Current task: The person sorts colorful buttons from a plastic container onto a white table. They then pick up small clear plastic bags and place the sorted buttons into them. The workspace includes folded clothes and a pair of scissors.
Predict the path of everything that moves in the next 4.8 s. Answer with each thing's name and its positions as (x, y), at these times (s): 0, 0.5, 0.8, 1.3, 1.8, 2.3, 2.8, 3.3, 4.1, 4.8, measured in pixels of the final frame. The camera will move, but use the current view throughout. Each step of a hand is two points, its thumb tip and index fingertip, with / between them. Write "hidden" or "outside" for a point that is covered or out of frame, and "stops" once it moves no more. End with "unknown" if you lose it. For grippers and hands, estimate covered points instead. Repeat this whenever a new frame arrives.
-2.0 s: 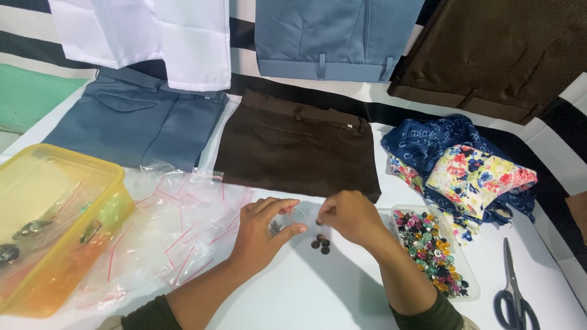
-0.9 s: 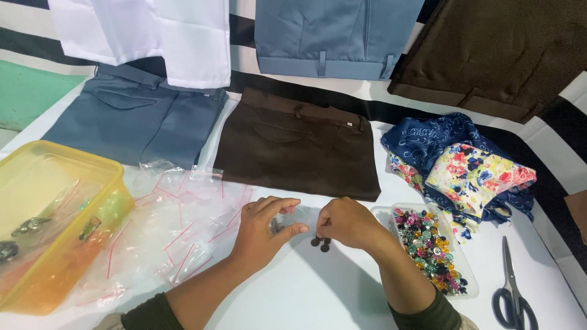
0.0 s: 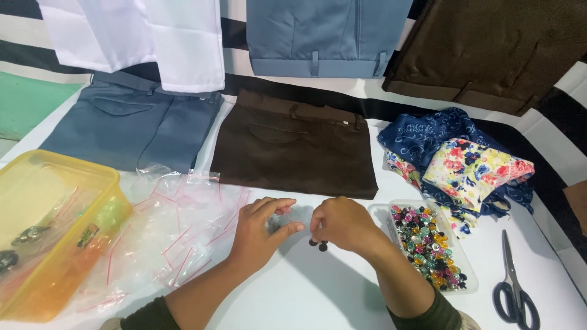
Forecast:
small clear zip bag: (284, 218) (284, 217) (285, 218) (286, 219) (286, 218) (286, 218) (288, 216) (290, 215) (299, 206) (228, 231)
dark brown button: (313, 242) (311, 220) (302, 207) hidden hidden hidden hidden hidden hidden hidden
dark brown button: (323, 248) (323, 248) (323, 248) (323, 248) (323, 248) (323, 248) (322, 245) (298, 209) hidden hidden
left hand: (303, 227)/(294, 205) (301, 228)/(294, 204) (303, 229)/(295, 205) (303, 228)/(295, 206) (303, 228)/(295, 206) (303, 228)/(297, 207) (294, 218)/(294, 199) (297, 221)/(296, 201) (300, 223)/(302, 203) (228, 228)/(222, 198)
right hand: (315, 238)/(314, 237) (316, 218)/(315, 222) (308, 206)/(307, 208) (328, 223)/(322, 230) (323, 231)/(323, 234) (312, 206)/(311, 203) (325, 244)/(327, 247) (307, 206)/(303, 207) (309, 193)/(308, 197) (243, 220)/(238, 194)

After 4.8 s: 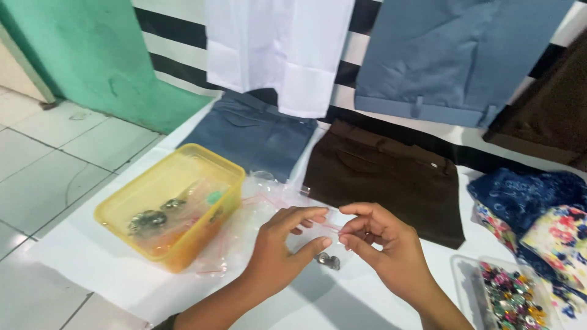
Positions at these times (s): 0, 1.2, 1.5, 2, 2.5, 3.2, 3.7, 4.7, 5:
small clear zip bag: (327, 244) (165, 187) (170, 216) hidden hidden hidden hidden hidden hidden
left hand: (329, 242)/(327, 214) (155, 193)/(158, 186) (157, 207)/(160, 207) (189, 192)/(189, 197) (426, 279)/(429, 286) (502, 316)/(500, 306) (508, 315)/(498, 316) (388, 272)/(385, 262) (477, 296)/(481, 297)
right hand: (342, 238)/(341, 214) (171, 175)/(166, 169) (191, 208)/(189, 209) (243, 189)/(218, 192) (497, 289)/(477, 271) (519, 316)/(513, 298) (520, 319)/(513, 310) (433, 269)/(432, 261) (527, 310)/(520, 301)

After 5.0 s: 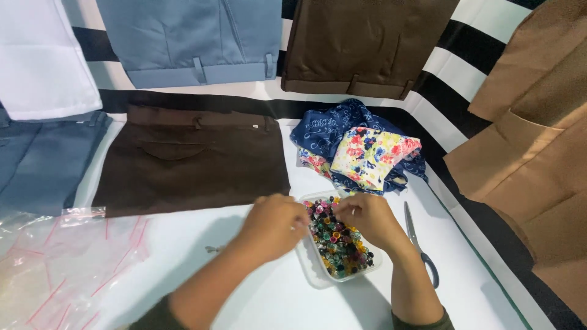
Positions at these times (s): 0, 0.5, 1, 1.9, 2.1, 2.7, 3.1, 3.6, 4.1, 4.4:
left hand: (301, 227)/(305, 226) (314, 227)/(318, 224) (317, 222)/(319, 216) (317, 221)/(314, 223) (319, 220)/(316, 219) (324, 214)/(322, 221) (320, 220)/(320, 222) (321, 226)/(319, 227) (320, 224)/(326, 219) (319, 223)/(324, 218)
right hand: (340, 217)/(335, 212) (351, 226)/(346, 222) (351, 220)/(345, 213) (351, 213)/(345, 209) (352, 209)/(344, 207) (338, 234)/(330, 226) (328, 239)/(323, 232) (334, 251)/(326, 234) (338, 228)/(329, 214) (331, 236)/(327, 226)

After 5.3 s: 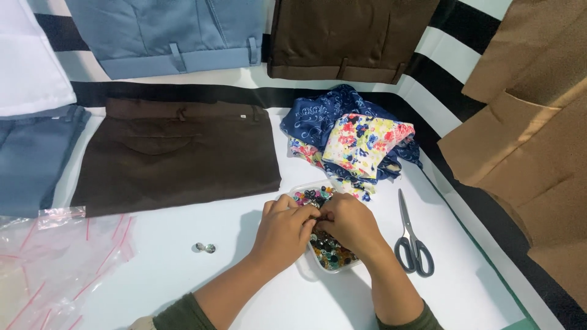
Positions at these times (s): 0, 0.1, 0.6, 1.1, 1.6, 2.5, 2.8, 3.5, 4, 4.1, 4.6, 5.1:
left hand: (312, 219)/(317, 217) (312, 218)/(318, 217) (252, 215)/(252, 205) (191, 253)/(196, 236) (221, 252)/(227, 232) (324, 233)/(321, 236) (324, 236)/(319, 233) (323, 224)/(323, 228) (327, 228)/(326, 231) (327, 229)/(326, 232) (323, 230)/(328, 224) (319, 221)/(327, 211)
right hand: (324, 226)/(320, 218) (324, 226)/(320, 217) (312, 206)/(316, 200) (221, 252)/(218, 249) (275, 227)/(271, 219) (345, 216)/(337, 212) (340, 225)/(335, 216) (334, 232)/(331, 222) (337, 236)/(333, 225) (335, 239)/(332, 227) (337, 240)/(335, 229) (337, 224)/(336, 218)

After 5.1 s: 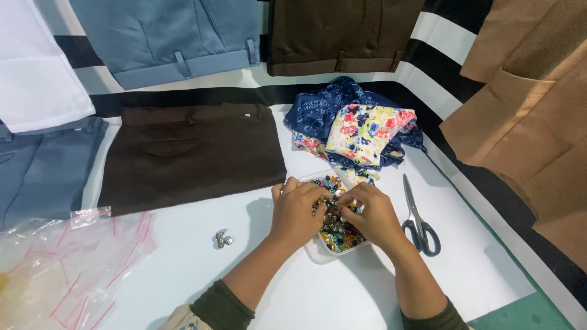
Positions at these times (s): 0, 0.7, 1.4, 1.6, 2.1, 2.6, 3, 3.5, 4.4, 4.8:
left hand: (322, 207)/(329, 198) (321, 203)/(325, 200) (214, 247)/(219, 242) (215, 253)/(223, 247) (239, 252)/(245, 249) (333, 222)/(339, 222) (334, 231)/(334, 222) (328, 216)/(333, 217) (330, 214)/(337, 205) (330, 207)/(336, 202)
right hand: (340, 210)/(339, 204) (332, 223)/(328, 214) (238, 260)/(242, 259) (235, 246)/(231, 244) (304, 215)/(299, 209) (361, 229)/(354, 228) (353, 231)/(346, 218) (351, 222)/(343, 213) (344, 211)/(340, 204) (344, 212)/(345, 208)

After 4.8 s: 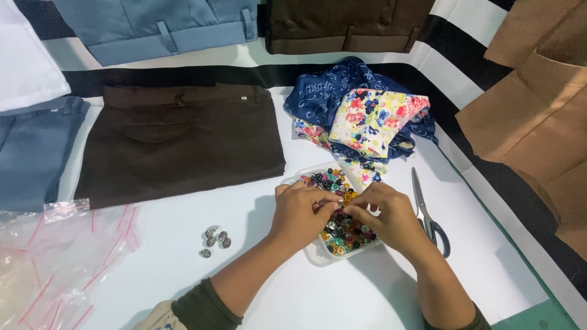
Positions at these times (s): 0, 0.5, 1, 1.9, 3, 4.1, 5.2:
small clear zip bag: hidden hidden hidden hidden hidden (97, 268) (67, 243)
left hand: (331, 205)/(337, 199) (328, 203)/(335, 199) (243, 221)/(250, 223) (216, 266)/(211, 258) (204, 246)/(211, 231) (95, 266)/(101, 255) (29, 222)/(43, 211)
right hand: (346, 211)/(347, 206) (347, 225)/(344, 218) (344, 201)/(346, 198) (221, 265)/(229, 266) (237, 239)/(219, 222) (115, 263)/(114, 262) (104, 238)/(105, 230)

